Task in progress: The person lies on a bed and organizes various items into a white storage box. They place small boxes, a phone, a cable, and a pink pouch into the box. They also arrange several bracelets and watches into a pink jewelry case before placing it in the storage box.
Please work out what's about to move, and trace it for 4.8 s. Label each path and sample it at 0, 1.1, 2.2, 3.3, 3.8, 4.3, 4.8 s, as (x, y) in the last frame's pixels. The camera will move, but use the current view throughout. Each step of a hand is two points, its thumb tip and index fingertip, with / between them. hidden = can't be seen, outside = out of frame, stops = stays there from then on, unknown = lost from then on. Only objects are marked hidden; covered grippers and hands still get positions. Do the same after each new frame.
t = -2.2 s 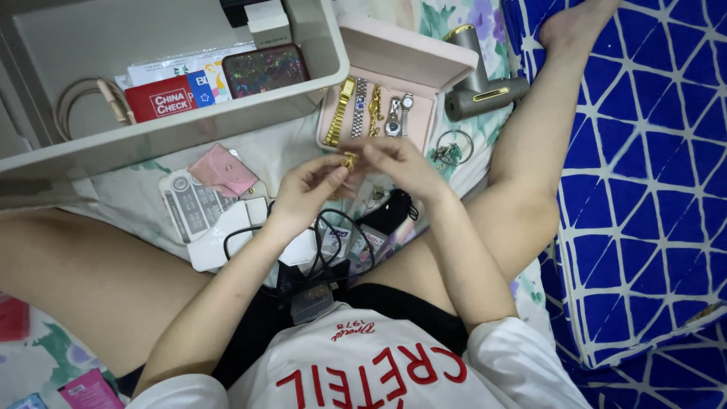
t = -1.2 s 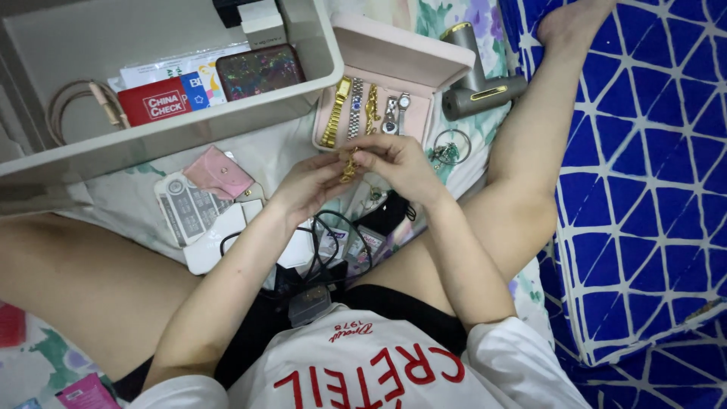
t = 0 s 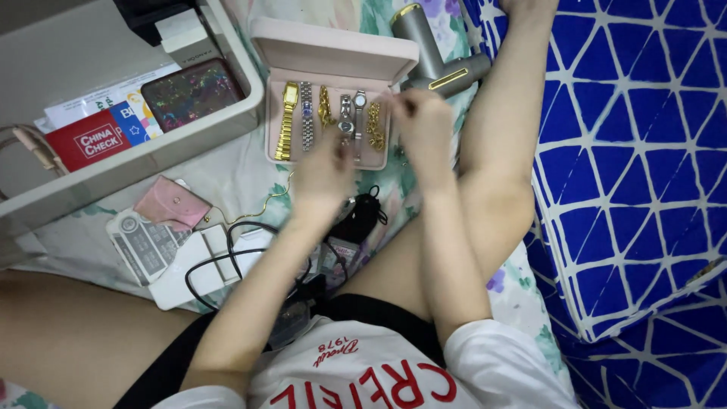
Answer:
pink jewelry case: (332, 102) (352, 128) (189, 88) (73, 88) (95, 68) (103, 46) (102, 52)
left hand: (348, 150)/(343, 133) (296, 160)/(289, 134) (55, 179)/(76, 104) outside (46, 140)/(34, 115) (70, 112)/(70, 105) (91, 118)/(83, 107)
right hand: (385, 104)/(397, 98) (385, 173)/(376, 168) (321, 86)/(330, 60) (98, 63)/(137, 61) (120, 39)/(155, 40) (132, 19)/(165, 13) (138, 27)/(166, 13)

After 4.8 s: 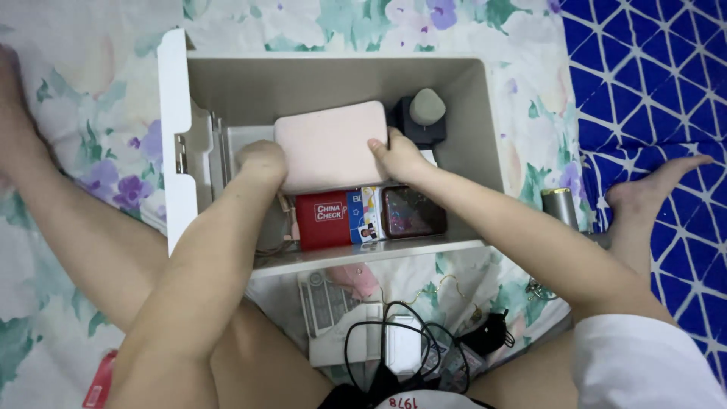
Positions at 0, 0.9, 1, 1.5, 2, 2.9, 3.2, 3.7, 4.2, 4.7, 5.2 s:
pink jewelry case: (332, 147) (326, 146) (327, 153) (336, 173) stops
small pink pouch: (353, 279) (353, 279) (353, 279) (333, 274) (435, 277) (465, 270) (468, 274) (468, 274) (468, 274) (471, 277) (474, 280)
wavy gold bangle: (446, 289) (446, 289) (446, 289) (446, 289) (446, 289) (446, 289) (446, 289) (417, 321) (475, 289) hidden hidden
thin gold bangle: (453, 302) (453, 302) (453, 302) (453, 302) (453, 302) (453, 302) (444, 302) (483, 290) (480, 284) (479, 262) (479, 241)
left hand: (272, 183)/(266, 171) (296, 201)/(269, 167) (295, 178)/(276, 156) (311, 289)/(291, 277) (402, 298)/(393, 280) (441, 282)/(430, 256) (467, 338)/(461, 334) (439, 345)/(438, 338) (511, 323)/(504, 300) (524, 310)/(520, 302) (452, 266)/(463, 258)
right hand: (370, 138)/(382, 130) (373, 157)/(363, 149) (372, 183)/(366, 159) (352, 287)/(365, 280) (455, 291)/(457, 271) (481, 265)/(491, 263) (486, 325)/(483, 314) (527, 309)/(524, 303) (513, 312)/(511, 305) (510, 336)/(514, 268) (511, 246)/(511, 276)

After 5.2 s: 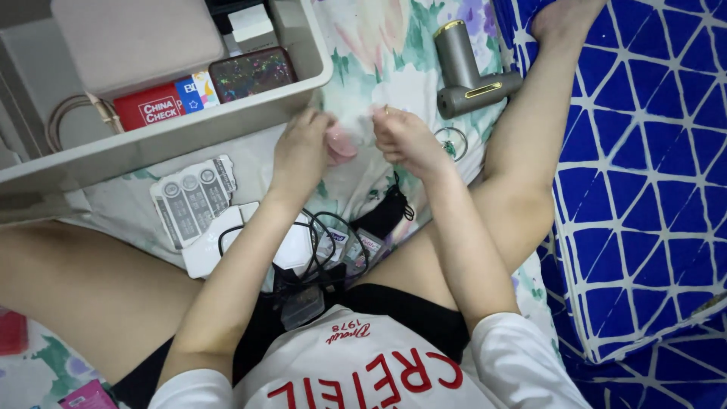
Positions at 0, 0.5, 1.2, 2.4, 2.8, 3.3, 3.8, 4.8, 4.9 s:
small pink pouch: (341, 142) (326, 127) (337, 147) (354, 148) (349, 151) (355, 149) (358, 107) (367, 123) (371, 120)
thin gold bangle: (376, 111) hidden hidden (384, 111) (361, 124) (364, 113) (351, 123) (358, 122) (357, 124)
left hand: (322, 134)/(331, 122) (325, 157)/(320, 142) (324, 158)/(322, 147) (347, 134)/(354, 127) (337, 142)/(342, 135) (346, 143)/(350, 130) (337, 146)/(353, 128) (348, 143)/(357, 130) (345, 149)/(355, 132)
right hand: (383, 99)/(389, 134) (333, 138)/(343, 136) (368, 122)/(371, 120) (390, 102)/(384, 98) (365, 111)/(354, 102) (364, 121)/(354, 111) (359, 135)/(349, 118) (378, 113)/(374, 101) (386, 106)/(384, 97)

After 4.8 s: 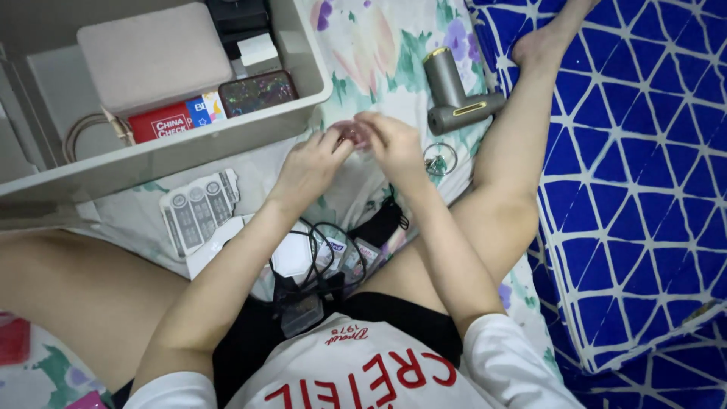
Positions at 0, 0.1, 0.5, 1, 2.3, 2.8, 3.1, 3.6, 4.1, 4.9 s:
small pink pouch: (354, 135) (358, 132) (354, 148) (343, 148) (217, 33) (205, 31) (196, 29) (175, 26) stops
small white octagonal box: (292, 254) (292, 254) (292, 254) (292, 254) (292, 254) (292, 254) (282, 241) (326, 176) (316, 162) (304, 153)
left hand: (337, 156)/(346, 144) (335, 162)/(343, 145) (350, 151)/(343, 131) (335, 148)/(345, 136) (207, 33)/(189, 28) (178, 28)/(153, 25) (268, 201)/(250, 203) (298, 196)/(300, 189) (307, 175)/(308, 169) (301, 171)/(298, 159)
right hand: (365, 126)/(360, 115) (372, 120)/(369, 112) (368, 130)/(365, 122) (359, 158)/(350, 147) (325, 163)/(319, 158) (319, 207)/(312, 199) (307, 243)/(261, 236) (343, 171)/(296, 159) (323, 164)/(321, 126) (314, 172)/(308, 122)

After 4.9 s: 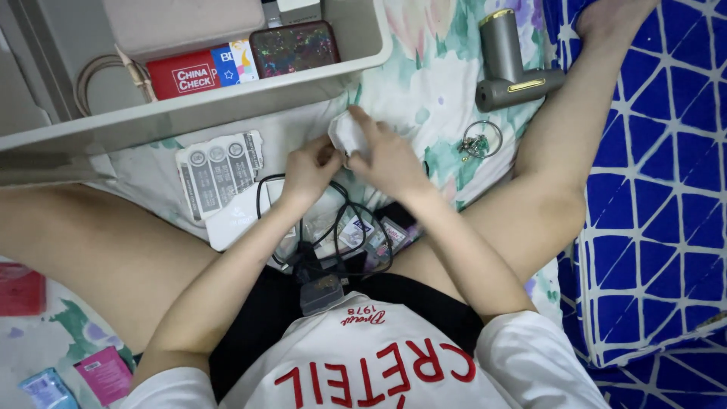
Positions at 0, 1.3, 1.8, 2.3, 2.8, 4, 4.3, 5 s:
small white octagonal box: (350, 136) (369, 148) (399, 149) stops
tangled thin necklaces with charms: hidden (363, 157) (363, 145) (366, 151) (371, 140) (389, 152) (413, 139) (403, 135)
left hand: (340, 154)/(338, 140) (342, 151)/(336, 133) (353, 149)/(347, 113) (353, 145)/(359, 126) (364, 131)/(360, 126) (374, 127)/(370, 111) (400, 158)/(403, 137) (355, 121)/(362, 120)
right hand: (356, 157)/(357, 102) (362, 148)/(362, 141) (370, 133)/(366, 125) (399, 112)/(398, 103) (402, 113)/(402, 93) (414, 140)/(409, 136) (437, 118)/(432, 113) (455, 126)/(456, 115)

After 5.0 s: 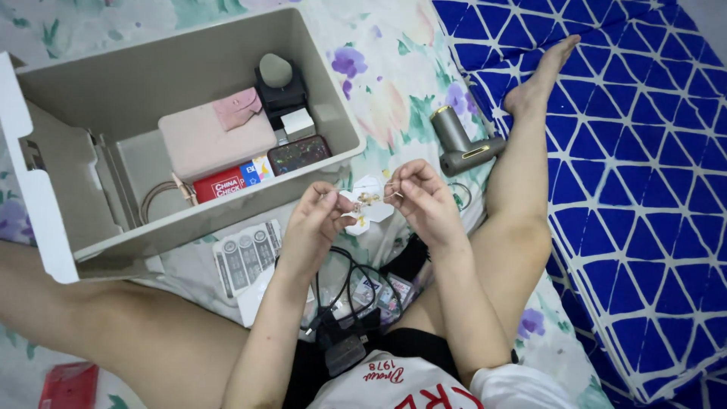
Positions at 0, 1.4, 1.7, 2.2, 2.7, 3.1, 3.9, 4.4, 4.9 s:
tangled thin necklaces with charms: (368, 199) (363, 208) (362, 207) (358, 212) (419, 185) (383, 193) (370, 170) (370, 170) hidden
left hand: (329, 195)/(334, 194) (346, 217)/(342, 192) (346, 215)/(339, 194) (331, 205)/(338, 211) (296, 191)/(305, 197) (322, 196)/(332, 199) (307, 205)/(318, 204) (285, 224)/(305, 207) (398, 153)/(411, 128)
right hand: (406, 185)/(405, 177) (375, 203)/(372, 198) (372, 203)/(373, 200) (377, 205)/(378, 203) (433, 175)/(426, 176) (387, 187)/(383, 190) (367, 208)/(364, 208) (400, 198)/(400, 197) (422, 143)/(425, 143)

